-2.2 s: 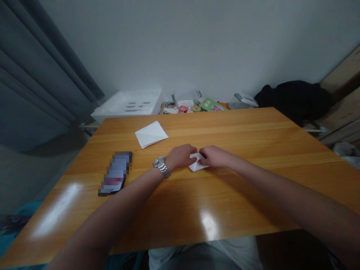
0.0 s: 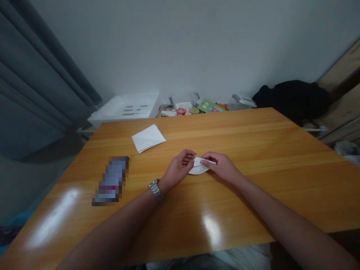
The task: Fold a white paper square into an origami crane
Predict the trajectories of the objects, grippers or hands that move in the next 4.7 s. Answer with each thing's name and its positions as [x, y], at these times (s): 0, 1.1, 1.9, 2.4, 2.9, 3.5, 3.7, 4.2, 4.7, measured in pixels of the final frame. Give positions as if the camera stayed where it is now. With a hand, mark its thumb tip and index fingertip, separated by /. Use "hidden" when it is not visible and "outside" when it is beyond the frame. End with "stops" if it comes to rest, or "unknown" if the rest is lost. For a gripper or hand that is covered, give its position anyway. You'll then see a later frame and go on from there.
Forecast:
partly folded white origami paper: [200, 167] [198, 168] [199, 175] [199, 170] [202, 162] [204, 168] stops
left hand: [196, 160]/[195, 156] [197, 161]/[195, 163] [200, 166]/[197, 167] [198, 161]/[198, 164] [194, 160]/[196, 156] [193, 157]/[193, 156] [194, 158]/[194, 157] [198, 160]/[197, 160] [195, 157]/[195, 161]
right hand: [202, 161]/[200, 162] [205, 160]/[203, 164] [204, 166]/[202, 171] [205, 164]/[205, 170] [207, 160]/[206, 163] [204, 164]/[206, 166] [203, 165]/[204, 168] stops

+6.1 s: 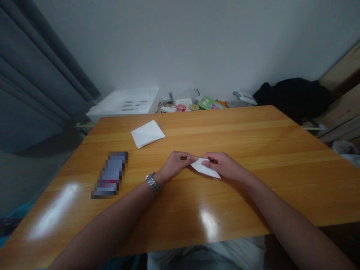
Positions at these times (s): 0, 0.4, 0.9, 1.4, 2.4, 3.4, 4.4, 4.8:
partly folded white origami paper: [204, 167] [205, 166] [206, 168] [203, 165] [197, 162] [199, 168] [198, 156] [201, 162]
left hand: [197, 159]/[197, 161] [196, 156]/[197, 164] [198, 159]/[199, 159] [193, 157]/[195, 159] [195, 155]/[193, 159] [197, 160]/[196, 162] [193, 156]/[190, 154] [198, 159]/[195, 151]
right hand: [203, 163]/[202, 166] [205, 163]/[204, 166] [204, 163]/[204, 165] [205, 157]/[203, 160] [204, 159]/[203, 161] [206, 159]/[204, 162] [203, 158]/[202, 154] [204, 159]/[200, 158]

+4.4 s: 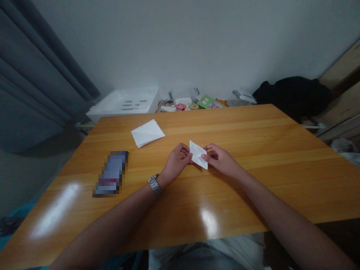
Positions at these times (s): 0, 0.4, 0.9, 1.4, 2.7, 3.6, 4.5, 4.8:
partly folded white origami paper: [198, 155] [201, 160] [200, 164] [201, 164] [197, 156] [195, 157] stops
left hand: [193, 155]/[190, 152] [198, 158]/[195, 150] [198, 159]/[198, 159] [201, 160]/[199, 158] [192, 155]/[195, 153] [193, 154]/[194, 151] [194, 152]/[193, 154] [192, 150]/[192, 152]
right hand: [202, 156]/[202, 153] [203, 158]/[200, 157] [203, 158]/[201, 161] [204, 158]/[199, 159] [203, 152]/[199, 151] [200, 156]/[196, 152] [200, 156]/[196, 154] [202, 156]/[197, 151]

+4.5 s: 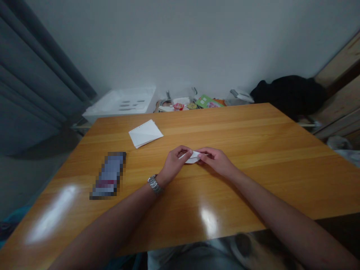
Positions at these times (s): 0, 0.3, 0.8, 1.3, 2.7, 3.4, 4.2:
right hand: [199, 156]/[195, 154] [200, 156]/[195, 150] [202, 153]/[196, 148] [201, 154]/[197, 155] [200, 155]/[199, 159] stops

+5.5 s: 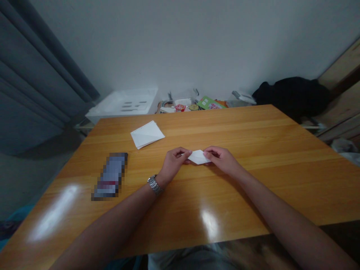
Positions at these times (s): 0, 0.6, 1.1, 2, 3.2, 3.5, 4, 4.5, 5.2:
left hand: [192, 152]/[191, 155] [194, 152]/[192, 159] [198, 158]/[197, 161] [200, 167]/[203, 160] [196, 160]/[192, 159] [191, 162]/[194, 157] [191, 163]/[193, 158] [191, 163]/[193, 158] [194, 163]/[197, 164]
right hand: [204, 154]/[202, 156] [204, 155]/[203, 158] [203, 156]/[202, 159] [208, 155]/[202, 155] [203, 160]/[201, 162] [202, 161]/[205, 164] [203, 163]/[200, 164] [201, 169]/[199, 168] [202, 165]/[202, 168]

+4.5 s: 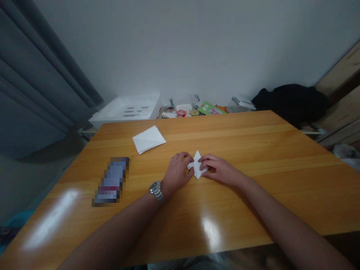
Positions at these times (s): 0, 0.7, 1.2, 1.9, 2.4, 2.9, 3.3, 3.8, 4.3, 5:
left hand: [192, 168]/[195, 163] [195, 168]/[198, 169] [198, 170]/[199, 165] [194, 167]/[197, 164] [194, 166]/[195, 166] [194, 165]/[194, 166] [194, 165]/[194, 166] [194, 164]/[194, 165] [194, 162]/[194, 164] [193, 160]/[193, 162]
right hand: [203, 174]/[201, 173] [204, 170]/[203, 173] [205, 164]/[202, 166] [203, 167]/[200, 165] [202, 164]/[201, 165] [202, 164]/[202, 164] [202, 164]/[202, 164] [201, 164]/[202, 164] [201, 163]/[202, 165] [201, 162]/[203, 162]

